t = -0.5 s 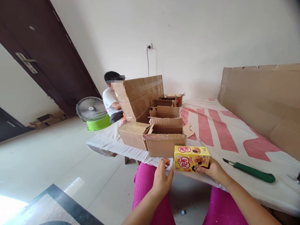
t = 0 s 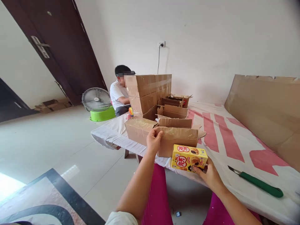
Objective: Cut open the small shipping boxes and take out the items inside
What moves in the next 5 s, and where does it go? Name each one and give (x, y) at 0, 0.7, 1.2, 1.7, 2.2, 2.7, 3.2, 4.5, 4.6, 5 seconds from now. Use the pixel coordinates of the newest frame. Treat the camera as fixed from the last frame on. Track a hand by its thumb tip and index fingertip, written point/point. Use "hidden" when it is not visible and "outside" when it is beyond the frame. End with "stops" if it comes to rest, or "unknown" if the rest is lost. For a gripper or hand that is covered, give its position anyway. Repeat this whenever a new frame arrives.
yellow snack box: (189, 159) (183, 156) stops
left hand: (161, 131)/(159, 128) (163, 134)/(160, 130) (163, 134)/(164, 129) (163, 134)/(163, 128) (166, 135)/(163, 128) (166, 135)/(162, 128) (169, 136)/(164, 128) stops
right hand: (195, 166)/(200, 154) (198, 152)/(205, 140) (174, 133)/(172, 132) (173, 129)/(172, 131) (176, 125)/(179, 125) (176, 121)/(177, 122) (170, 127)/(167, 127) (201, 119)/(198, 119) (199, 120)/(196, 120) (196, 136)/(193, 138)

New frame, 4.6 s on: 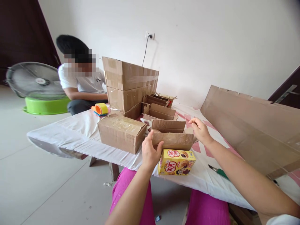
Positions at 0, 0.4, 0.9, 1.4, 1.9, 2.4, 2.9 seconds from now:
small open cardboard box: (171, 136) (170, 136) (169, 136) (170, 136) (171, 137) (173, 140) (178, 146)
left hand: (161, 141)/(152, 131) (161, 141)/(154, 131) (161, 141)/(154, 131) (161, 141)/(155, 131) (162, 142)/(157, 135) (156, 148)/(159, 152) (165, 148)/(166, 141)
right hand: (193, 125)/(190, 124) (189, 141)/(186, 143) (188, 136)/(186, 138) (188, 138)/(187, 137) (198, 121)/(197, 118) (179, 127)/(177, 124) (181, 136)/(182, 137)

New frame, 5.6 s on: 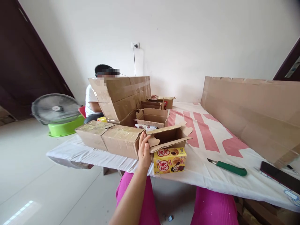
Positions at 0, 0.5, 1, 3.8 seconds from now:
left hand: (147, 144)/(150, 137) (148, 155)/(147, 153) (146, 153)/(146, 154) (160, 169)/(150, 153)

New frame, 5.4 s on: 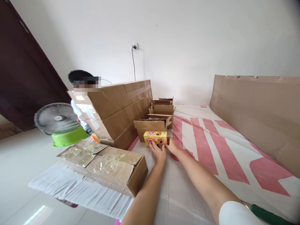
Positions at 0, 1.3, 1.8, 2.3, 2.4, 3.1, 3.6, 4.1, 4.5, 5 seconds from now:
small taped shipping box: (119, 169) (119, 169) (162, 166) (185, 171) (184, 172) (193, 182) (213, 196) (210, 194) (205, 194) (211, 196)
long taped shipping box: (82, 155) (82, 155) (74, 155) (78, 171) (82, 186) (119, 174) stops
green utility knife: (268, 214) (268, 214) (268, 214) (268, 214) (268, 214) (268, 214) outside (216, 180) (212, 182) (244, 189)
left hand: (162, 145)/(152, 140) (54, 172)/(56, 166) (87, 166)/(80, 156) (60, 188)/(67, 178) (58, 213)/(69, 195) (99, 189)/(105, 181) (196, 211)/(195, 198) (193, 210)/(193, 199) (193, 209)/(194, 197) (193, 207)/(193, 197)
right hand: (163, 144)/(165, 139) (112, 222)/(132, 168) (172, 179)/(182, 153) (196, 194)/(207, 166) (196, 194)/(208, 166) (221, 207)/(220, 170) (267, 223)/(258, 206) (229, 184)/(211, 168) (223, 185)/(197, 177) (257, 191)/(228, 184)

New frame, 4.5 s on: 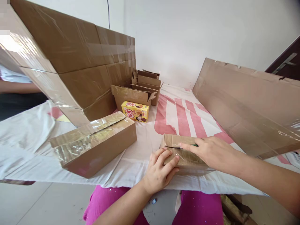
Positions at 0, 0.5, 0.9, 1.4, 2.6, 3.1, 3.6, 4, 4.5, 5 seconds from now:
small taped shipping box: (187, 155) (191, 156) (190, 156) (194, 161) (192, 159) (191, 157) (192, 157) (195, 159) (156, 129) (153, 127)
green utility knife: (193, 146) (214, 149) (237, 146) hidden hidden hidden (231, 173) stops
blue snack pouch: hidden hidden hidden (186, 158) (193, 156) (173, 158) (187, 154) (187, 153) (238, 130) (199, 165)
left hand: (176, 166)/(178, 158) (176, 165)/(177, 158) (172, 165)/(177, 158) (163, 165)/(170, 164) (170, 183)/(178, 174) (171, 182)/(177, 173) (165, 171)/(175, 167) (169, 173)/(176, 161) (135, 143)/(133, 136) (181, 175)/(179, 161)
right hand: (201, 147)/(181, 144) (223, 149)/(204, 147) (237, 149)/(228, 139) (221, 154)/(217, 152) (200, 154)/(198, 152) (181, 184)/(168, 152) (188, 148)/(189, 142) (195, 152)/(197, 157) (246, 142)/(241, 145) (211, 173)/(210, 165)

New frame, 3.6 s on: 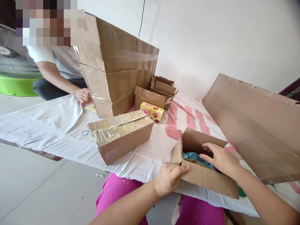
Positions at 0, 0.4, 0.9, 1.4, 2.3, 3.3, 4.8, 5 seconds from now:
small taped shipping box: (205, 162) (207, 165) (170, 131) (168, 129) (168, 129) (171, 128) (153, 115) (151, 114)
blue snack pouch: (198, 160) (198, 160) (252, 145) (208, 175) (204, 141) (191, 167) stops
left hand: (178, 171)/(189, 169) (181, 175)/(190, 163) (155, 139)/(152, 133) (190, 180)/(189, 165) unknown
right hand: (200, 154)/(201, 149) (206, 160)/(208, 165) (261, 158)/(255, 161) (220, 185)/(219, 176) (216, 142)/(214, 140) (186, 141)/(180, 131) unknown

